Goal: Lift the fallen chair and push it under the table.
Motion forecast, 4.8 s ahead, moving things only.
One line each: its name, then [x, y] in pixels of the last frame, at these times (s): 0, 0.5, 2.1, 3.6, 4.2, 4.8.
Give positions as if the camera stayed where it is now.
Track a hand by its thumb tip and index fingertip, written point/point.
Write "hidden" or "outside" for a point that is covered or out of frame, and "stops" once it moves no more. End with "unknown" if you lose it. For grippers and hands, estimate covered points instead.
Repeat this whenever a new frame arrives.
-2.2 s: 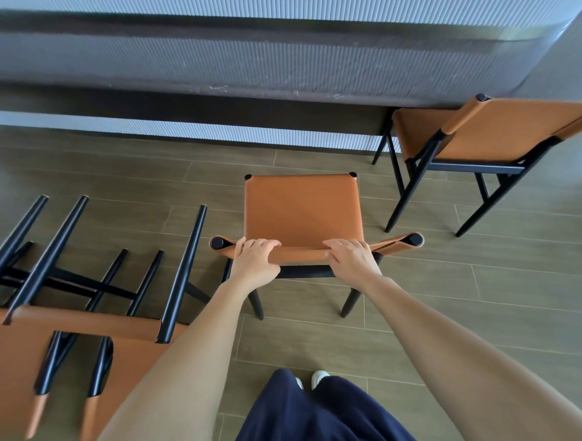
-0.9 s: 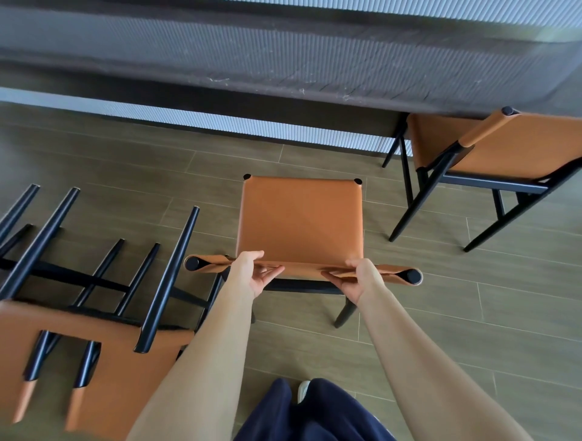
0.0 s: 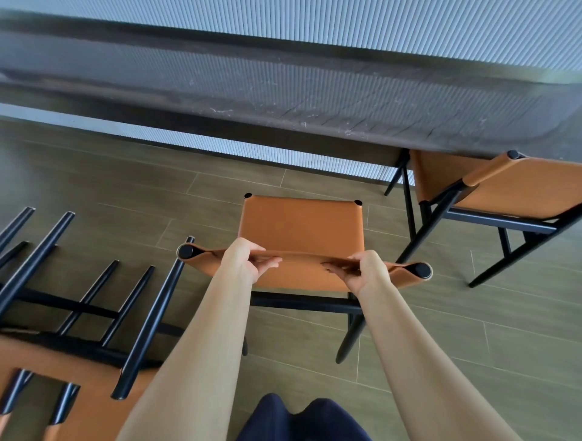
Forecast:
orange leather chair with black legs: [302, 259] [304, 236] [341, 177] [355, 181] stops
left hand: [269, 255]/[270, 252] [277, 205]/[277, 205] unknown
right hand: [346, 266]/[346, 258] [347, 217]/[345, 213] [390, 106]/[386, 104] [390, 152]/[390, 153] [381, 154]/[385, 149] [385, 147]/[386, 147]

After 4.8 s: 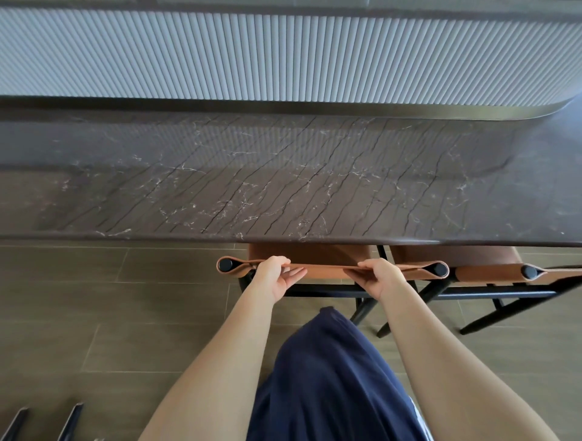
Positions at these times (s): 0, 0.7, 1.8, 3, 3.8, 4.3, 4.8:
orange leather chair with black legs: [320, 271] [304, 246] stops
left hand: [293, 267]/[291, 259] [280, 287]/[281, 281] outside unknown
right hand: [357, 268]/[358, 263] [376, 274]/[359, 280] outside unknown

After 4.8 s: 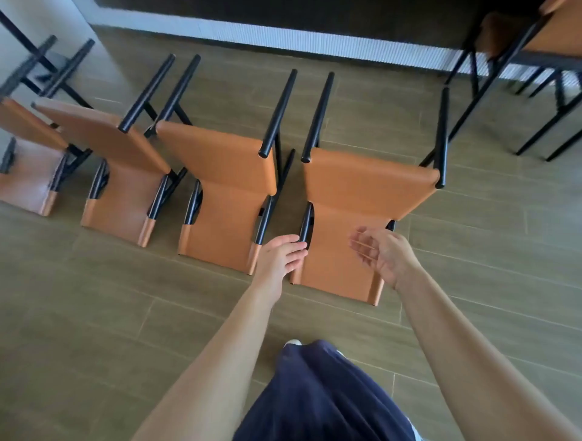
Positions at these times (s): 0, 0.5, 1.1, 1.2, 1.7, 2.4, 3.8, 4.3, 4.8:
orange leather chair with black legs: [355, 209] [355, 209] [355, 209] [355, 209] [355, 209] [351, 211] [351, 213] [357, 204] [366, 165]
left hand: [296, 246]/[299, 238] [329, 256]/[329, 249] [326, 269]/[329, 264] [325, 270]/[329, 266] [327, 272]/[331, 269] [318, 287]/[325, 272] [309, 285]/[325, 273] [312, 279]/[333, 265] [323, 224]/[345, 212]
right hand: [363, 237]/[356, 230] [390, 260]/[384, 251] [355, 269]/[354, 265] [352, 269]/[351, 266] [345, 273]/[341, 269] [339, 293]/[336, 275] [347, 299]/[336, 277] [366, 291]/[346, 269] [385, 240]/[369, 219]

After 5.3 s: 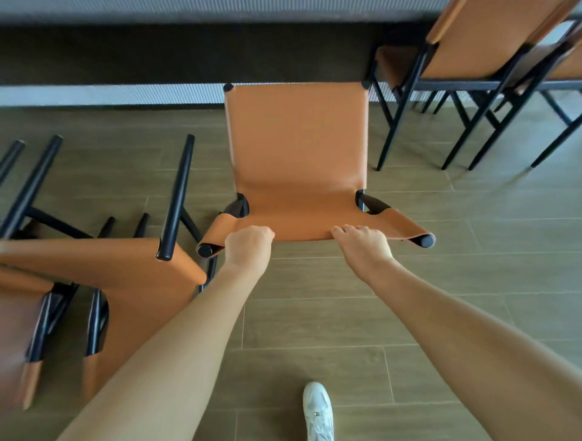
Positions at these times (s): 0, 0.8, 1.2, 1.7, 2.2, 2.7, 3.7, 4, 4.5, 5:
orange leather chair with black legs: [300, 182] [295, 105] [285, 86] [287, 67] [293, 58] [299, 64] [302, 48] [297, 31] [295, 10] outside
left hand: [250, 237]/[266, 224] [265, 120]/[267, 130] [262, 93]/[270, 96] [260, 76]/[269, 77] [263, 68]/[272, 63] [270, 63]/[268, 82] [271, 60]/[270, 66] [270, 32]/[270, 35] [271, 2]/outside outside
right hand: [356, 240]/[339, 227] [341, 143]/[326, 124] [335, 112]/[322, 97] [330, 94]/[318, 79] [328, 92]/[319, 65] [333, 70]/[334, 83] [331, 57]/[331, 63] [330, 36]/[332, 33] [329, 3]/[330, 3] outside

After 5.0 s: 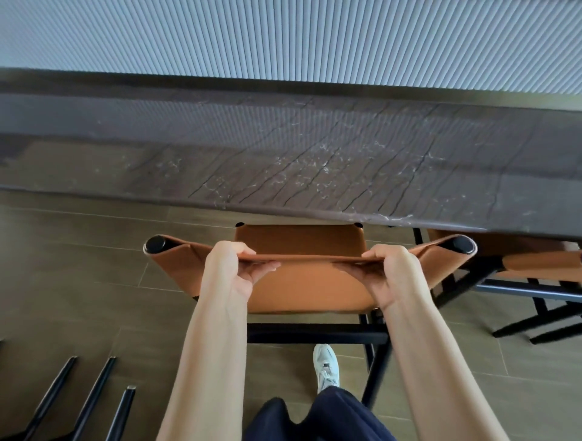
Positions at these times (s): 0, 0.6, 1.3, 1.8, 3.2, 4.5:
orange leather chair with black legs: [307, 282] [354, 247] [370, 255] [364, 259] [352, 252] [282, 267]
left hand: [262, 252]/[262, 245] [341, 182]/[337, 171] [354, 193]/[350, 201] [345, 232]/[344, 228] [324, 229]/[321, 230] outside
right hand: [363, 255]/[368, 240] [435, 193]/[444, 185] [421, 204]/[421, 209] [399, 243]/[401, 237] [403, 248]/[392, 246] outside/[325, 431]

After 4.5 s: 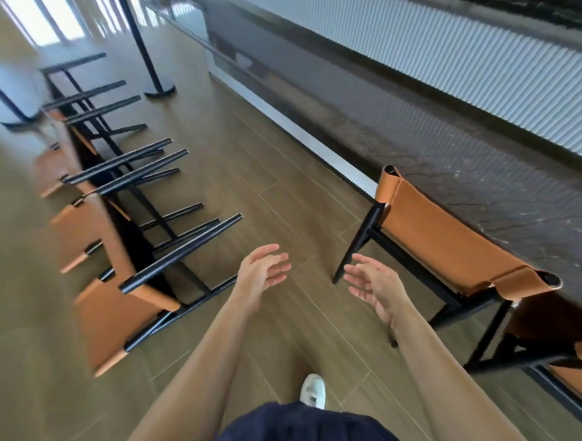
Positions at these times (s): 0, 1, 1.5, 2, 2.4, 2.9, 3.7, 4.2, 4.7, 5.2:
left hand: [277, 259]/[280, 248] outside outside outside outside outside outside outside outside outside
right hand: [356, 267]/[351, 257] [17, 389]/[4, 387] outside outside outside outside outside outside outside outside

